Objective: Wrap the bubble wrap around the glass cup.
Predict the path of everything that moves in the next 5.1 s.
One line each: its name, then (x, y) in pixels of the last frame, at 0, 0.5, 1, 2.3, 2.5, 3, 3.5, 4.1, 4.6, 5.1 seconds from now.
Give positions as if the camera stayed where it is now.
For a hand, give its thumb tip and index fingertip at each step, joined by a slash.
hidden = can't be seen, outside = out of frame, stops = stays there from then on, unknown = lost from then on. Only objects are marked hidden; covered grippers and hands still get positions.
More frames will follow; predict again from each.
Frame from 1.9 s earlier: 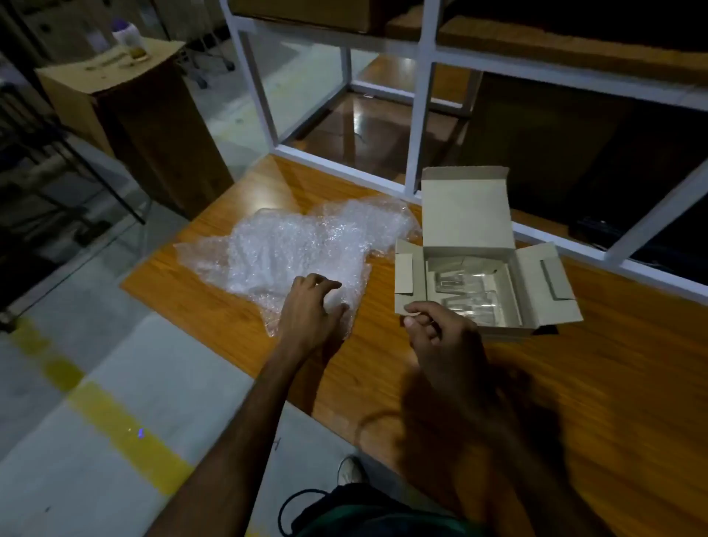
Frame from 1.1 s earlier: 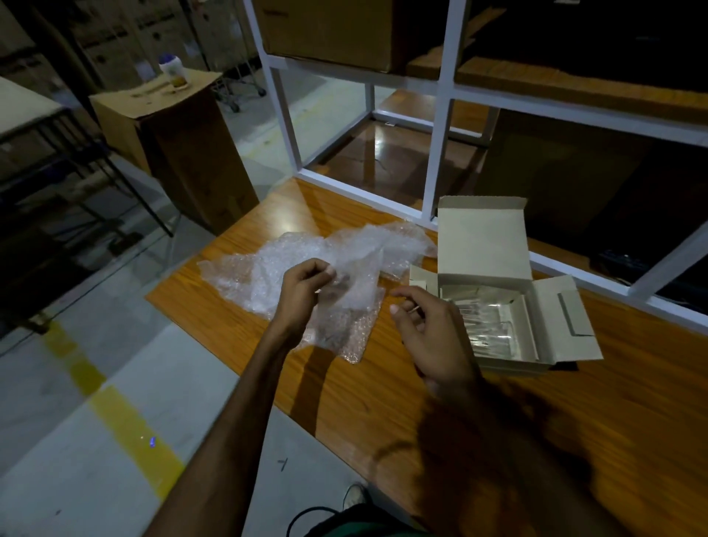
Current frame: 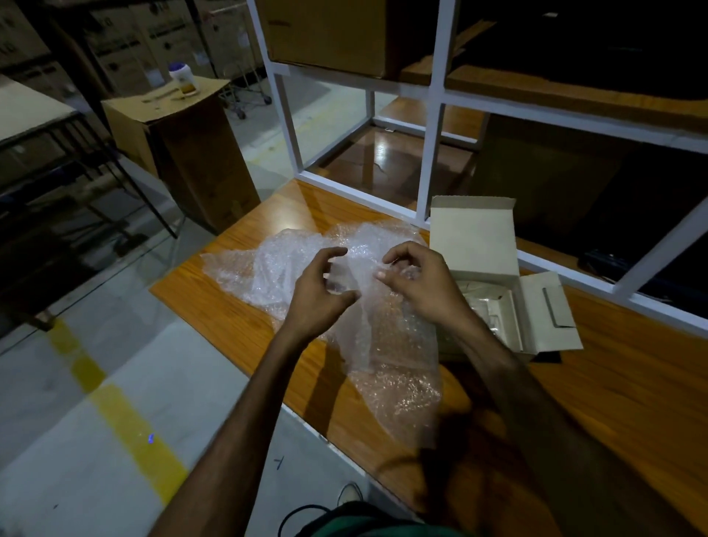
bubble wrap sheet: (389, 338) (408, 349) (393, 342) (430, 427) (416, 449) (392, 416) (393, 384) (381, 413) stops
clear glass cup: (475, 332) (475, 332) (475, 332) (475, 332) (475, 332) (475, 332) (475, 332) (484, 318) (436, 314) (376, 331)
left hand: (362, 290)/(347, 249) (386, 305)/(379, 291) (331, 292)/(333, 299) (328, 349)/(328, 359) (326, 350)/(320, 356) (323, 319)/(324, 321) (373, 323)/(367, 308) (424, 329)/(419, 313) (450, 334)/(428, 301) (388, 355)/(370, 324)
right hand: (378, 272)/(383, 261) (409, 289)/(413, 262) (437, 290)/(479, 250) (463, 379)/(469, 344) (452, 389)/(451, 379) (466, 343)/(460, 345) (490, 320)/(504, 314) (490, 311)/(489, 312) (454, 315)/(451, 310) (367, 349)/(378, 311)

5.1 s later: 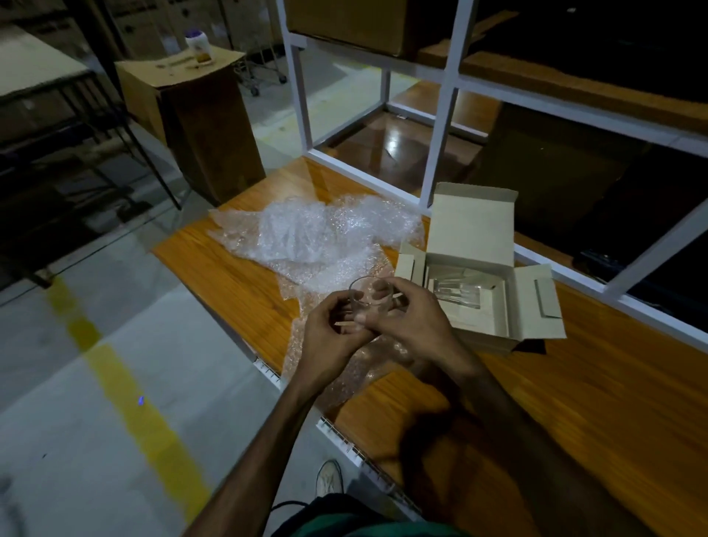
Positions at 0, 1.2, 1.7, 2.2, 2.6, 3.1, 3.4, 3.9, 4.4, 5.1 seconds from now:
bubble wrap sheet: (348, 371) (310, 330) (317, 323) (338, 336) (344, 347) (337, 350) (331, 349) (317, 353) stops
clear glass cup: (368, 301) (360, 324) (360, 323) (361, 326) (363, 328) (339, 324) (326, 324) stops
left hand: (378, 326)/(363, 295) (308, 298)/(302, 305) (332, 307)/(330, 309) (349, 307)/(348, 302) (354, 311)/(348, 315) (323, 316)/(320, 318) (305, 320)/(304, 317) (298, 321)/(297, 321) (302, 320)/(305, 322) (307, 322)/(304, 323)
right hand: (358, 315)/(372, 283) (343, 327)/(366, 298) (341, 334)/(357, 300) (348, 334)/(364, 321) (346, 335)/(358, 314) (366, 331)/(369, 323) (375, 337)/(388, 326) (358, 321)/(352, 324) (341, 325)/(340, 295) (335, 310)/(331, 310)

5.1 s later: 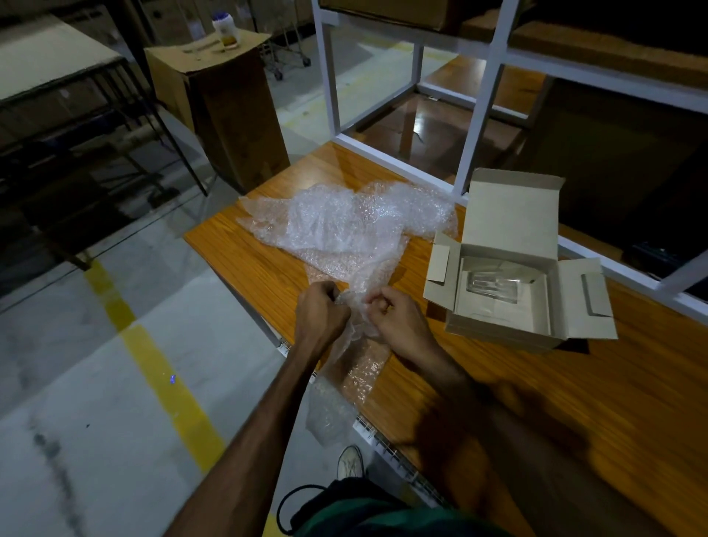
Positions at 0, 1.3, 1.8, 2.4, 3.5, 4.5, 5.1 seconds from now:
bubble wrap sheet: (354, 352) (352, 347) (351, 350) (351, 351) (350, 353) (363, 312) (362, 308)
left hand: (337, 313)/(335, 313) (344, 300)/(352, 293) (358, 301)/(344, 303) (345, 297)/(340, 290) (290, 367)/(327, 335) (355, 298)/(353, 298) (355, 303)/(337, 296)
right hand: (367, 302)/(363, 302) (357, 298)/(380, 285) (368, 302)/(362, 293) (364, 305)/(364, 292) (365, 306)/(370, 291) (379, 296)/(375, 295) (380, 295)/(378, 275)

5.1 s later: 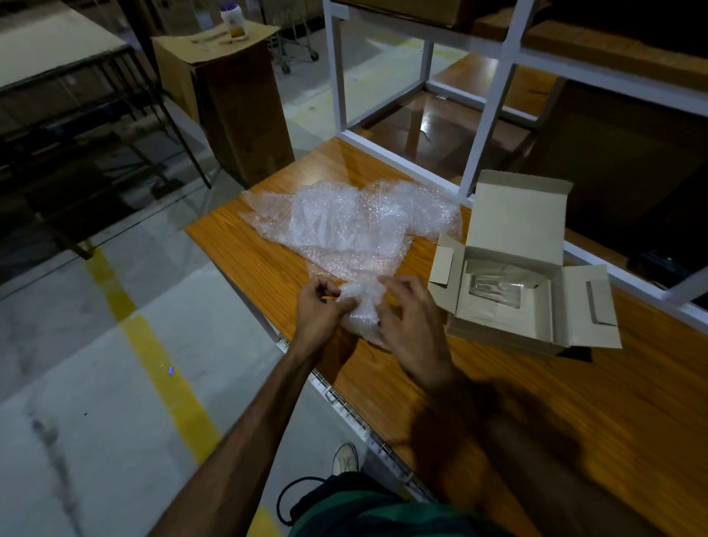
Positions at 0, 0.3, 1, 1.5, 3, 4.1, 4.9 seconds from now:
bubble wrap sheet: (363, 308) (356, 307) (361, 307) (358, 312) (364, 308) (385, 323) (420, 320)
clear glass cup: (364, 308) (356, 308) (361, 308) (358, 312) (364, 309) (385, 323) (420, 320)
left hand: (356, 303)/(338, 295) (351, 301)/(341, 288) (349, 319)/(354, 304) (360, 319)/(355, 286) (346, 329)/(352, 311) (353, 323)/(377, 316) (405, 304)/(417, 286)
right hand: (382, 295)/(380, 275) (358, 336)/(360, 301) (376, 329)/(379, 301) (368, 329)/(360, 302) (385, 323)/(383, 317) (390, 334)/(396, 286) (417, 330)/(425, 297)

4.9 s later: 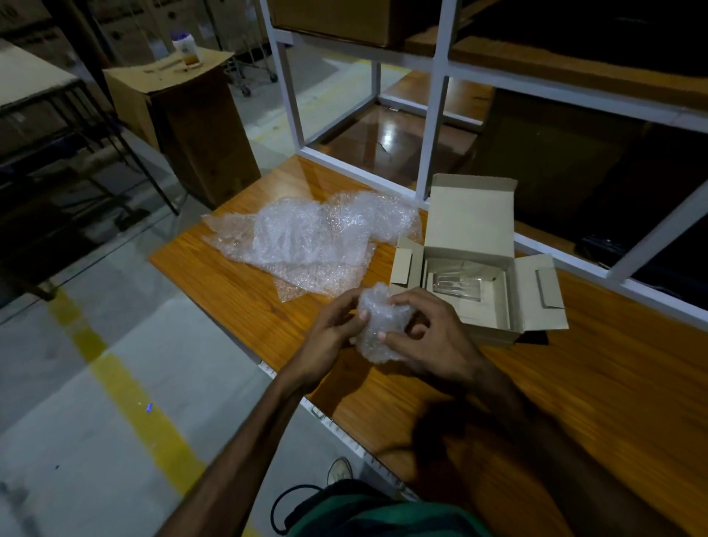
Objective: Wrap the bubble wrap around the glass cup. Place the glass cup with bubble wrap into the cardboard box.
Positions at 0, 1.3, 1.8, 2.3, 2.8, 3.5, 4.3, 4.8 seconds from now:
bubble wrap sheet: (382, 322) (481, 293) (503, 277) (487, 293) (481, 299) (480, 299) (465, 296) (465, 296)
clear glass cup: (382, 322) (456, 292) (476, 282) (467, 304) (465, 310) (465, 309) (460, 311) (460, 311)
left hand: (366, 308)/(377, 289) (475, 316)/(453, 268) (471, 300)/(476, 257) (457, 315)/(465, 282) (449, 308)/(453, 299) (445, 304)/(448, 299) (425, 276)/(433, 268) (412, 278)/(415, 269)
right hand: (380, 333)/(385, 299) (489, 290)/(473, 294) (497, 295)/(501, 258) (475, 317)/(478, 286) (479, 317)/(479, 293) (488, 302)/(484, 298) (481, 269)/(488, 274) (476, 276)/(481, 266)

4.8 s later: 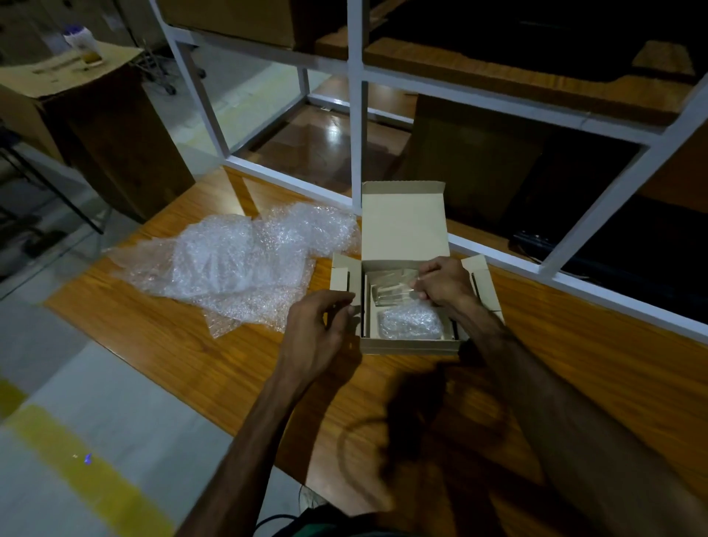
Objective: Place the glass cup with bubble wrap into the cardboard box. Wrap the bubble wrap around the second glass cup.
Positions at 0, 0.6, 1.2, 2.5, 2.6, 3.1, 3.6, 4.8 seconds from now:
bubble wrap sheet: (222, 255) (222, 255) (224, 245) (272, 319) (280, 318) (316, 311) (279, 346) (284, 350)
left hand: (348, 304)/(350, 292) (252, 303)/(249, 268) (248, 266)/(250, 268) (181, 251)/(184, 247) (184, 252)/(186, 248) (312, 342)/(291, 307) (211, 338)/(222, 341) (258, 287)/(263, 277)
right hand: (416, 287)/(420, 277) (386, 274)/(380, 271) (329, 270)/(326, 266) (279, 262)/(278, 268) (293, 254)/(290, 259) (310, 281)/(320, 270) (349, 290)/(338, 292) (317, 312)/(314, 314)

